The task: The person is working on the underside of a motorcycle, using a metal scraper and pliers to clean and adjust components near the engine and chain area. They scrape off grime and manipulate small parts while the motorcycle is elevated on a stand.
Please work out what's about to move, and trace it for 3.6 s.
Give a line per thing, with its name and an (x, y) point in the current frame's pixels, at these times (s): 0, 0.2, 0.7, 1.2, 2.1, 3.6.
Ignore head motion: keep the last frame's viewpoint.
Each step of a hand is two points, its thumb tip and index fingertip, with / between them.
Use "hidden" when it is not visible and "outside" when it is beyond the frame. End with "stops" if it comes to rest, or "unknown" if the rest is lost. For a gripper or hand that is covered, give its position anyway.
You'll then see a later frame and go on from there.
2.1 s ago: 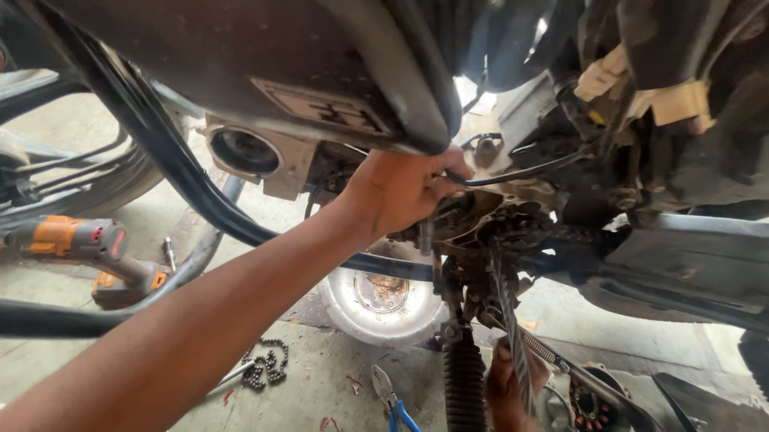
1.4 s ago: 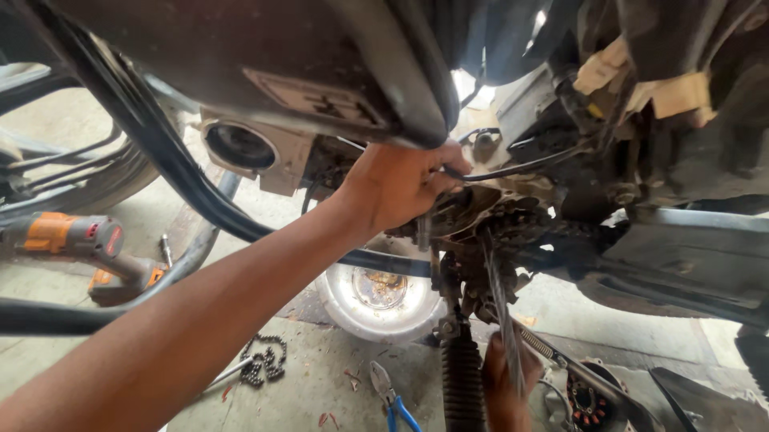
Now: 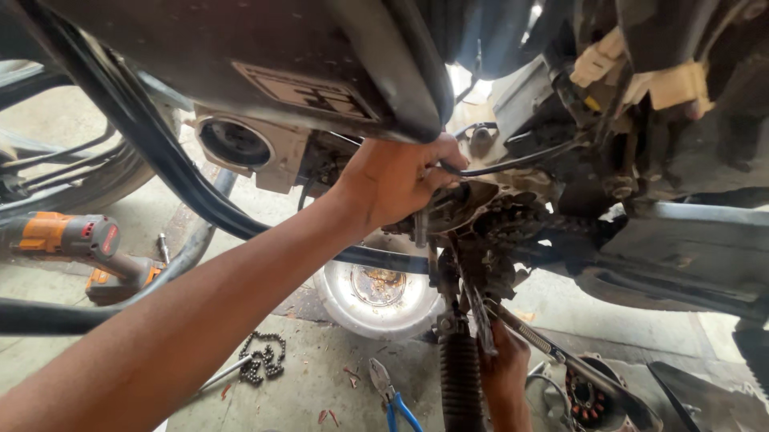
T-handle wrench with twisted metal bar: (476, 306) (481, 304) (477, 305) (491, 304) (487, 302) (493, 304)
right hand: (482, 340)/(487, 338) (489, 337)/(488, 337) (488, 341)/(486, 338) (496, 331)/(487, 336) (495, 327)/(491, 334) (490, 339)/(493, 355)

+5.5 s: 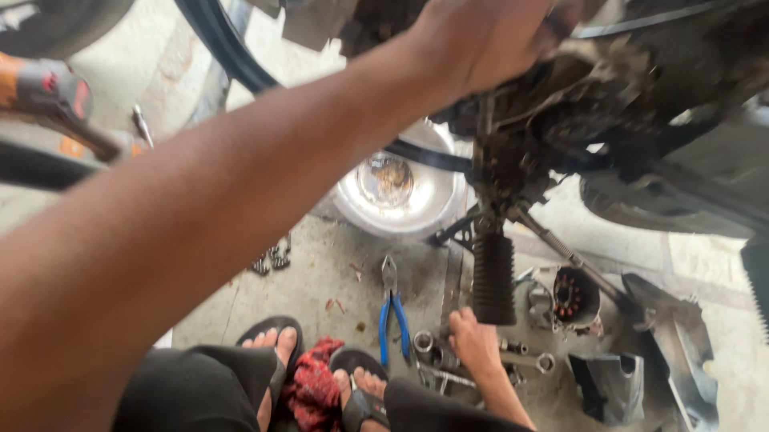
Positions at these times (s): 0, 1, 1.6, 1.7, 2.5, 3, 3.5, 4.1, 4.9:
flat metal scraper blade: hidden (569, 156) (550, 144) (552, 142) (542, 151) (541, 147) (521, 147) (532, 139) (523, 159)
left hand: (545, 35)/(549, 22) (528, 57)/(539, 42) (530, 59)/(543, 43) (530, 60)/(541, 45) (528, 69)/(532, 65) (519, 66)/(533, 60) (516, 61)/(524, 58) (510, 54)/(526, 48) (516, 62)/(523, 58)
right hand: (448, 335)/(452, 320) (576, 169)/(583, 156) (556, 151)/(563, 133) (563, 148)/(567, 133) (549, 159)/(559, 152) (551, 158)/(563, 151) (524, 154)/(532, 147) (535, 145)/(544, 136) (519, 163)/(529, 156)

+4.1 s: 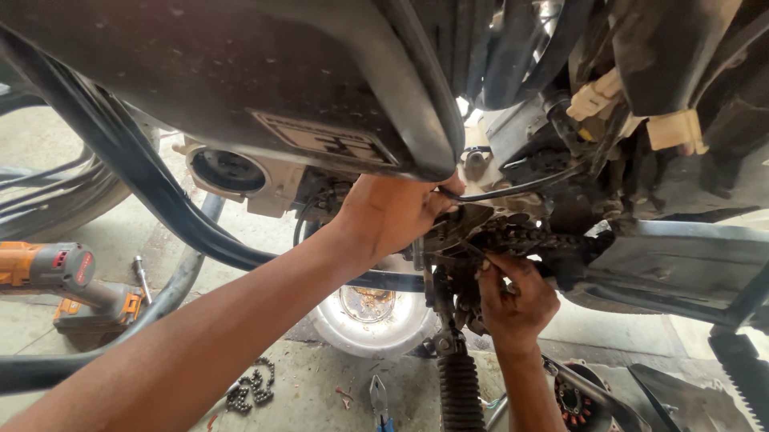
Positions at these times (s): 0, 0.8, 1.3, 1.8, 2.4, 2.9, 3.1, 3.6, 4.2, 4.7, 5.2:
flat metal scraper blade: (483, 254) (483, 269) (483, 268) (493, 261) (492, 258) (493, 256) (482, 258) (474, 260) (465, 269) (480, 261) (461, 268)
right hand: (487, 258)/(491, 252) (481, 274)/(488, 267) (490, 270)/(489, 265) (500, 262)/(508, 258) (507, 257)/(512, 256) (502, 260)/(506, 256) (492, 260)/(493, 255) (471, 262)/(476, 259) (474, 271)/(479, 268) (487, 267)/(493, 263) (463, 271)/(464, 265)

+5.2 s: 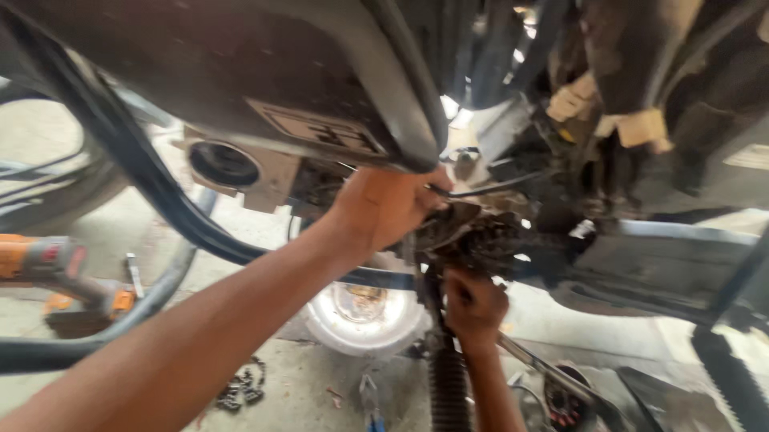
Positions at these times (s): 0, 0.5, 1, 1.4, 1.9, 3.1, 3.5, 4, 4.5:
blue-handled pliers: (371, 412) (371, 412) (371, 412) (371, 412) (371, 412) (385, 419) (371, 415) (341, 385) (336, 389)
flat metal scraper blade: (452, 269) (469, 262) (469, 269) (478, 277) (559, 387) outside stops
left hand: (434, 193)/(446, 185) (436, 195)/(445, 188) (432, 201)/(447, 190) (436, 195)/(448, 185) (341, 285)/(345, 259) outside outside (336, 420)/outside (346, 375)/(336, 417)
right hand: (454, 272)/(455, 265) (472, 266)/(477, 265) (463, 272)/(465, 268) (485, 284)/(490, 276) (580, 389)/(594, 380) outside/(399, 414) outside/(386, 413) (327, 418)/(329, 395) (325, 406)/(326, 387)

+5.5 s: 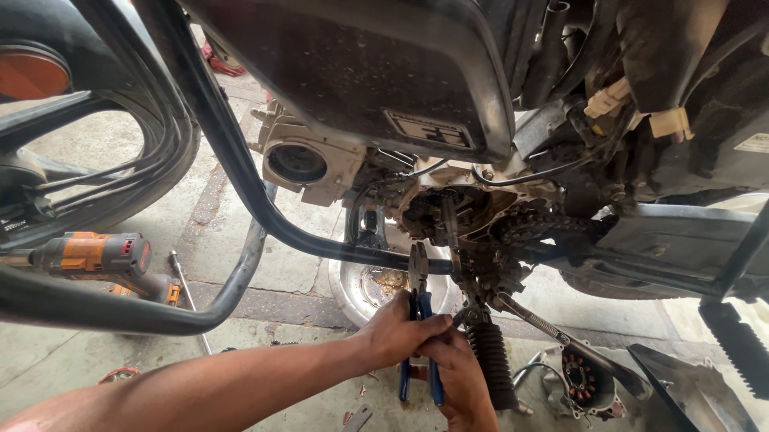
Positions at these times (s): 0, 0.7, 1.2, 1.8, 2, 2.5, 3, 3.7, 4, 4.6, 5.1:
blue-handled pliers: (419, 298) (420, 292) (422, 312) (427, 369) (417, 378) (383, 401) (393, 389) stops
flat metal scraper blade: (357, 419) (357, 419) (357, 419) (357, 419) (357, 419) (357, 419) (357, 427) (352, 405) (364, 384) (409, 281) (381, 349)
small metal dowel pin: hidden hidden (418, 259) (416, 280) (405, 287) outside outside hidden hidden hidden hidden
left hand: (447, 319)/(420, 320) (450, 310)/(432, 320) (453, 333)/(435, 352) (410, 278)/(412, 282) (407, 288)/(410, 290) (215, 430)/(215, 420) outside outside/(175, 431) (320, 392)/(327, 362) (352, 294)/(348, 286) (419, 253)/(417, 273)
right hand: (426, 341)/(422, 324) (427, 331)/(419, 318) (431, 368)/(421, 343) (440, 420)/(427, 394) (435, 431)/(428, 416) outside/(406, 422) (377, 414)/(380, 381) (372, 407)/(374, 397) (379, 372)/(376, 362) (404, 306)/(396, 297) (365, 400)/(362, 392)

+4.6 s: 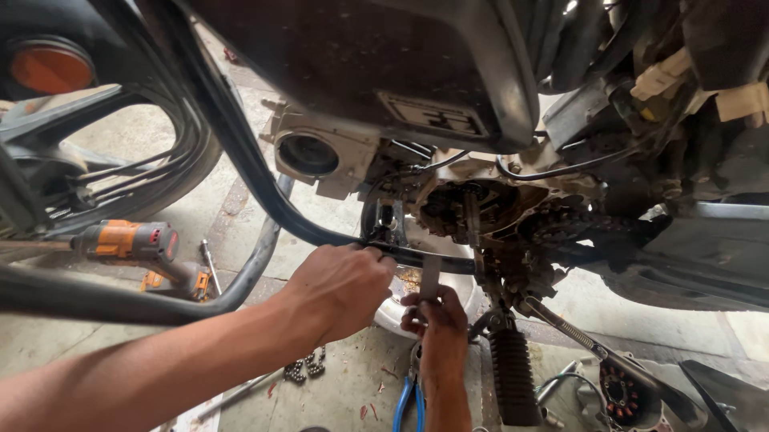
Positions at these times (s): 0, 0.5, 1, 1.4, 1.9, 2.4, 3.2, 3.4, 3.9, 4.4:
T-handle wrench with twisted metal bar: hidden hidden outside outside outside outside (422, 363) (447, 333) (437, 292) (445, 288)
flat metal scraper blade: (430, 280) (399, 349) (367, 420) stops
left hand: (370, 290)/(367, 282) (444, 251)/(441, 271) (441, 233)/(449, 241) (464, 328)/(438, 334) (492, 353)/(465, 342) (465, 382)/(461, 365) (415, 319)/(408, 318) (395, 289)/(402, 268) (356, 274)/(372, 238) (354, 278)/(373, 245)
right hand: (426, 304)/(418, 295) (388, 396)/(385, 388) (493, 431)/outside outside outside outside (414, 388)/(398, 389) (422, 374)/(408, 376) (415, 330)/(406, 334) (415, 336)/(410, 340)

